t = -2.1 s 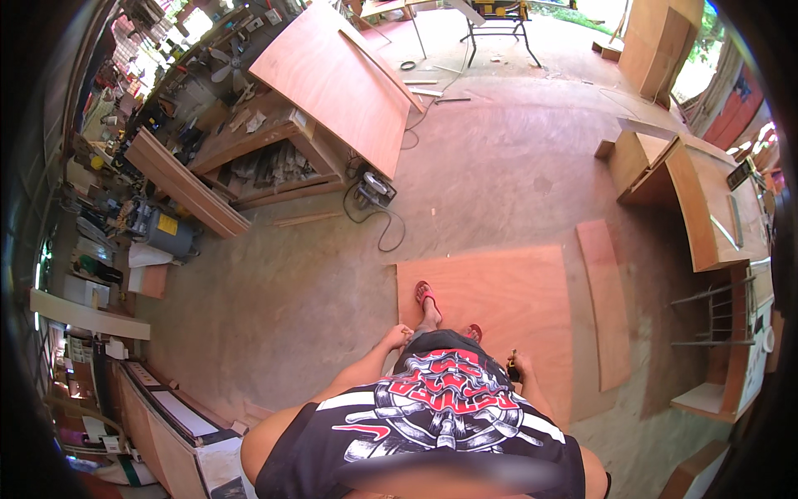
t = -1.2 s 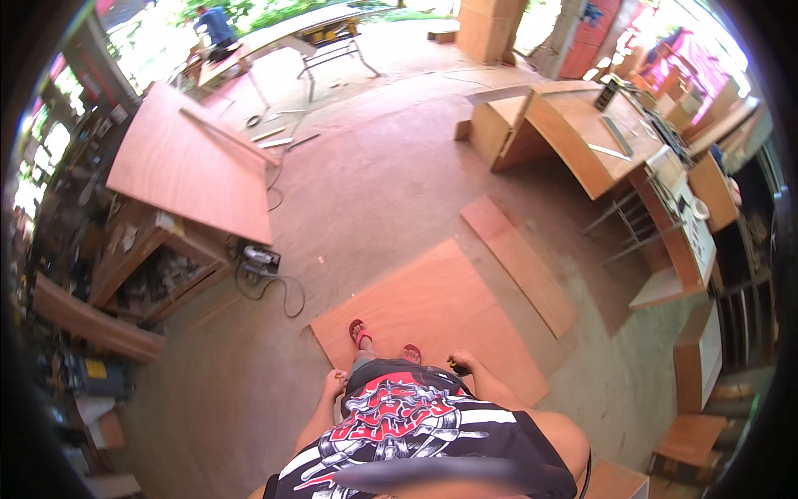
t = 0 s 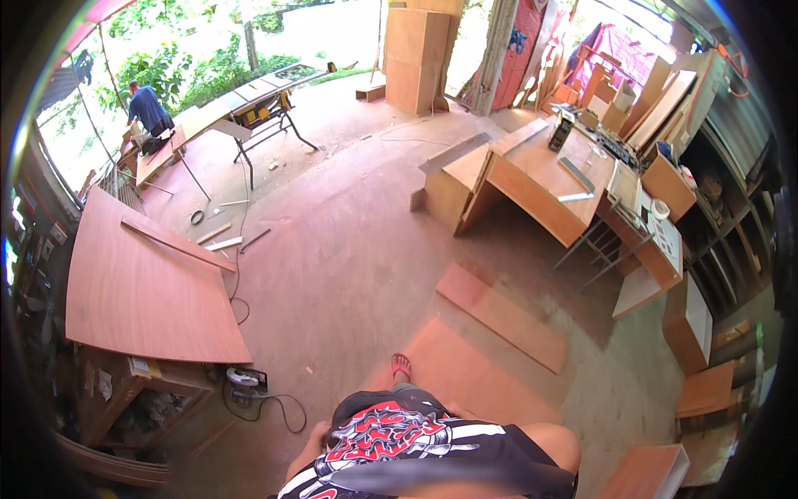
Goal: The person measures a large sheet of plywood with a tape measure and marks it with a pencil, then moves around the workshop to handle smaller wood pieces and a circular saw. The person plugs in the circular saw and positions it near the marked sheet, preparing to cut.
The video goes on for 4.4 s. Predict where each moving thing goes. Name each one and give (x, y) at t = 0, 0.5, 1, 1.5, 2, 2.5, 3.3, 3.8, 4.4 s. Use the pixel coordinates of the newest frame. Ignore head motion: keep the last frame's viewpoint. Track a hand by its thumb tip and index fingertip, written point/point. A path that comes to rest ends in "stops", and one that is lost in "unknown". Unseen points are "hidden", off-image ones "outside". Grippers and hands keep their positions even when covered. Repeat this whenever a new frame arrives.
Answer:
yellow and black tape measure: hidden (438, 305) (411, 315) (326, 227) (307, 178) (300, 151) (254, 157) (290, 117) (310, 104)
yellow pencil: hidden (342, 367) (309, 298) (282, 227) (293, 180) (289, 149) (237, 155) (277, 113) (305, 104)
left hand: (339, 423)/(339, 428) (345, 369)/(339, 374) (317, 342)/(319, 349) (285, 218)/(289, 223) (296, 170)/(298, 176) (293, 144)/(293, 149) (248, 155)/(256, 154) (283, 113)/(289, 115) (306, 102)/(309, 107)
right hand: (433, 407)/(437, 413) (426, 301)/(431, 308) (389, 312)/(397, 319) (314, 212)/(318, 227) (294, 166)/(296, 181) (301, 146)/(299, 155) (336, 189)/(330, 196) (311, 99)/(314, 102) (303, 102)/(305, 104)

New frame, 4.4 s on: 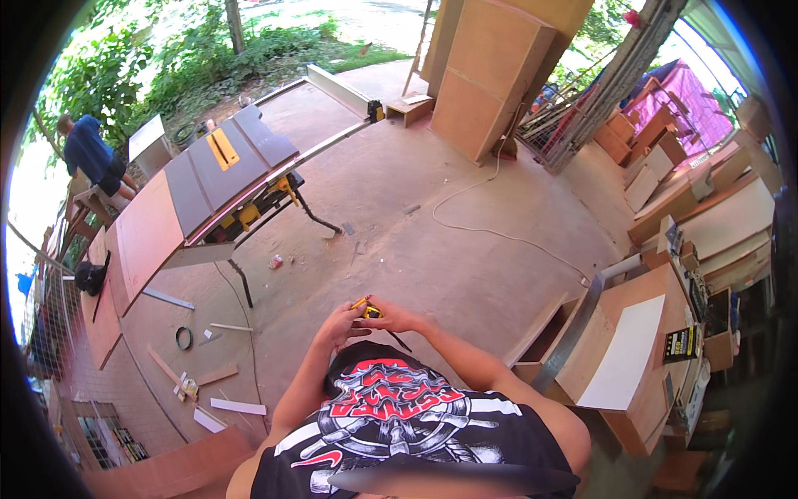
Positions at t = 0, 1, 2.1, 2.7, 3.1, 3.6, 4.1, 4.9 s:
yellow and black tape measure: (372, 312) (348, 292) (388, 322) (439, 371) (422, 351) (422, 368) (419, 354) (425, 246)
yellow pencil: (358, 303) (288, 286) (288, 291) (297, 378) (299, 339) (304, 359) (306, 344) (360, 227)
left hand: (361, 304)/(367, 308) (295, 282)/(299, 285) (285, 295)/(283, 295) (300, 378)/(298, 383) (299, 344)/(296, 348) (311, 359)/(305, 360) (311, 346)/(305, 349) (362, 231)/(364, 238)
right hand: (361, 324)/(359, 305) (345, 298)/(343, 292) (383, 324)/(386, 324) (429, 360)/(430, 362) (412, 341)/(414, 342) (411, 358)/(414, 360) (411, 347)/(413, 350) (415, 234)/(416, 240)

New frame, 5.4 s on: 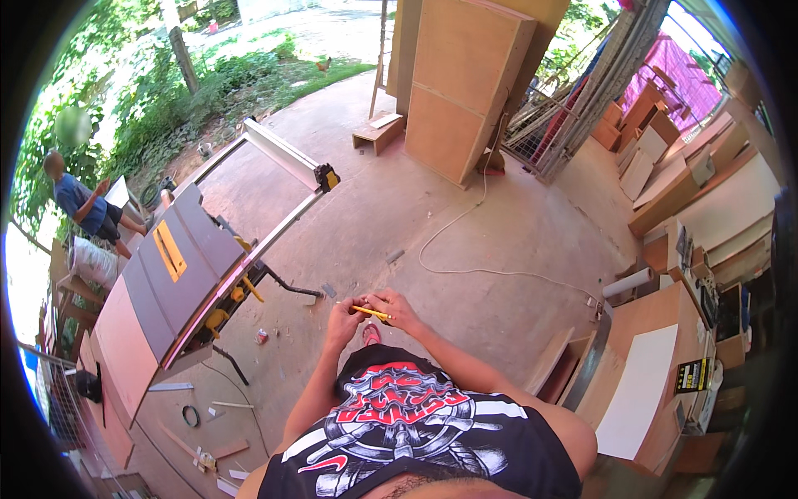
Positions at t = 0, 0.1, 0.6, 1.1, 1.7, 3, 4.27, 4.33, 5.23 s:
yellow and black tape measure: (384, 317) (386, 308) (384, 256) (401, 205) (429, 187) (361, 234) (301, 175) stops
yellow pencil: (370, 312) (373, 304) (364, 242) (355, 196) (394, 186) (313, 265) (226, 262) stops
left hand: (368, 307)/(366, 306) (369, 297)/(368, 296) (360, 236)/(359, 239) (357, 191)/(353, 190) (397, 187)/(393, 185) (313, 265)/(308, 266) (221, 259)/(209, 266) (220, 261)/(208, 268) (219, 271)/(210, 272)
right hand: (369, 298)/(364, 300) (370, 289)/(367, 292) (373, 241)/(376, 248) (396, 204)/(398, 210) (425, 189)/(427, 194) (358, 240)/(357, 240) (297, 183)/(294, 165) stops

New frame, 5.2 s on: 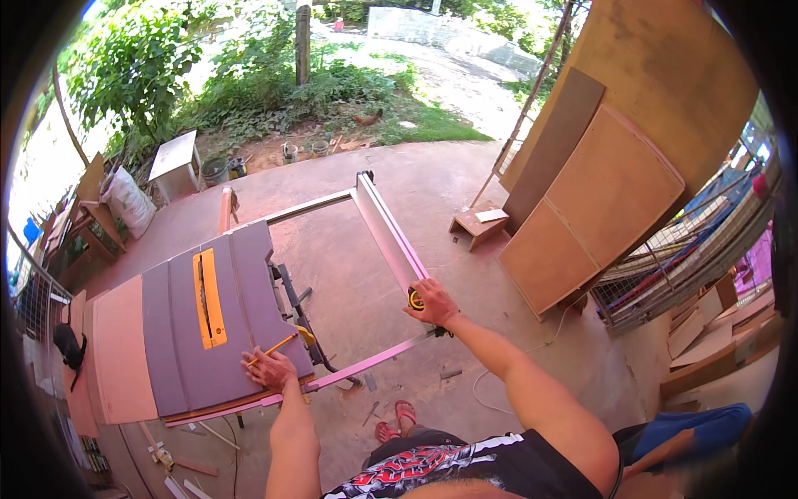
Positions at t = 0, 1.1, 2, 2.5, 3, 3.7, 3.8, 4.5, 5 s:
yellow pencil: (273, 348) (265, 341) (273, 342) (271, 342) (268, 347) (262, 348) (262, 349) (257, 353) (256, 354)
left hand: (268, 355)/(255, 350) (264, 348)/(245, 341) (265, 352)/(262, 346) (266, 350)/(260, 346) (284, 338)/(257, 347) stops

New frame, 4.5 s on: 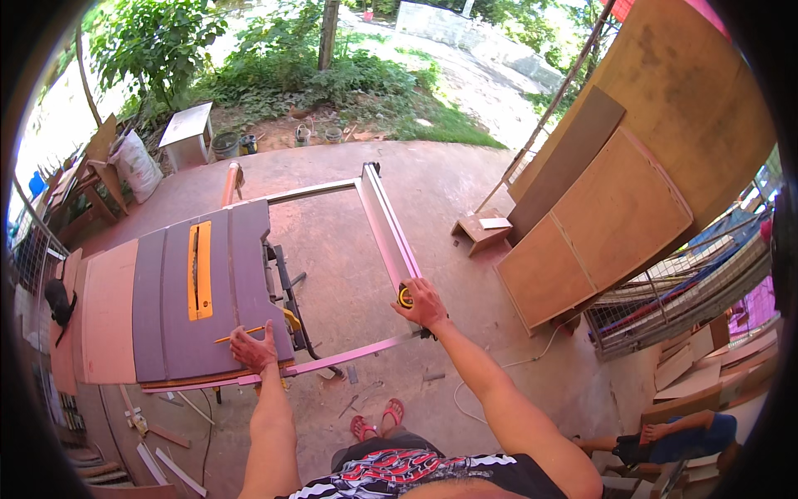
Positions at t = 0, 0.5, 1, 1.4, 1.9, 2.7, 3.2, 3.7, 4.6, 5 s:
yellow and black tape measure: (405, 296) (405, 297) (403, 296) (402, 295) (409, 295) hidden hidden (320, 469) outside outside
yellow pencil: (241, 334) (239, 336) (237, 337) (234, 336) (240, 336) outside outside outside hidden hidden
left hand: (268, 323)/(241, 329) (267, 324)/(240, 329) (264, 323)/(239, 329) (261, 322)/(235, 329) (268, 321)/(244, 326) outside outside outside outside outside
right hand: (396, 304)/(405, 284) (396, 304)/(405, 284) (395, 304)/(404, 284) (394, 304)/(403, 285) (399, 301)/(406, 281) (371, 321)/(375, 301) (334, 446)/(331, 435) (316, 482)/(320, 470) outside outside

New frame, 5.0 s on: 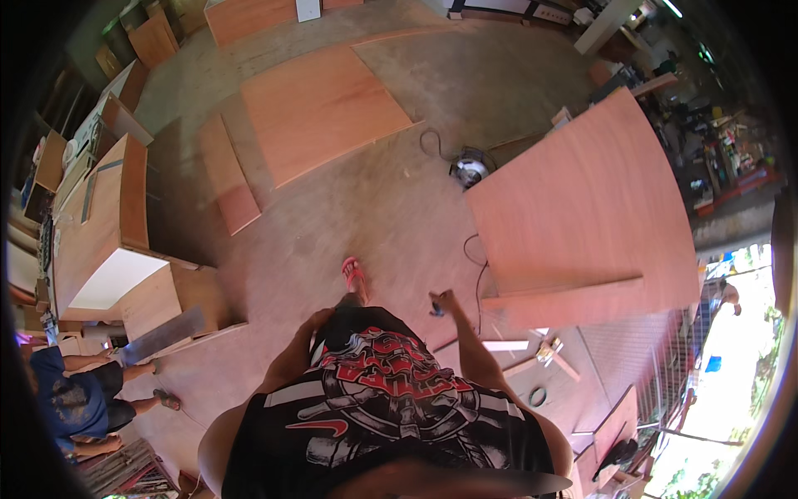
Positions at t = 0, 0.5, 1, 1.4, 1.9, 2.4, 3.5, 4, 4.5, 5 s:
yellow and black tape measure: (438, 307) (454, 232) (466, 167) (458, 125) (491, 103) (514, 88) hidden (485, 2) outside outside
left hand: (335, 308)/(338, 313) (314, 240)/(315, 231) (350, 163)/(351, 167) (361, 121)/(362, 125) (392, 45)/(390, 50) (415, 50)/(408, 55) (447, 31)/(445, 38) (445, 13)/(446, 19) outside/(419, 4) outside
right hand: (425, 295)/(437, 301) (430, 277)/(434, 293) (458, 154)/(472, 164) (451, 112)/(463, 126) (454, 115)/(455, 132) (512, 80)/(517, 91) (509, 34)/(512, 39) outside/(483, 2) outside outside

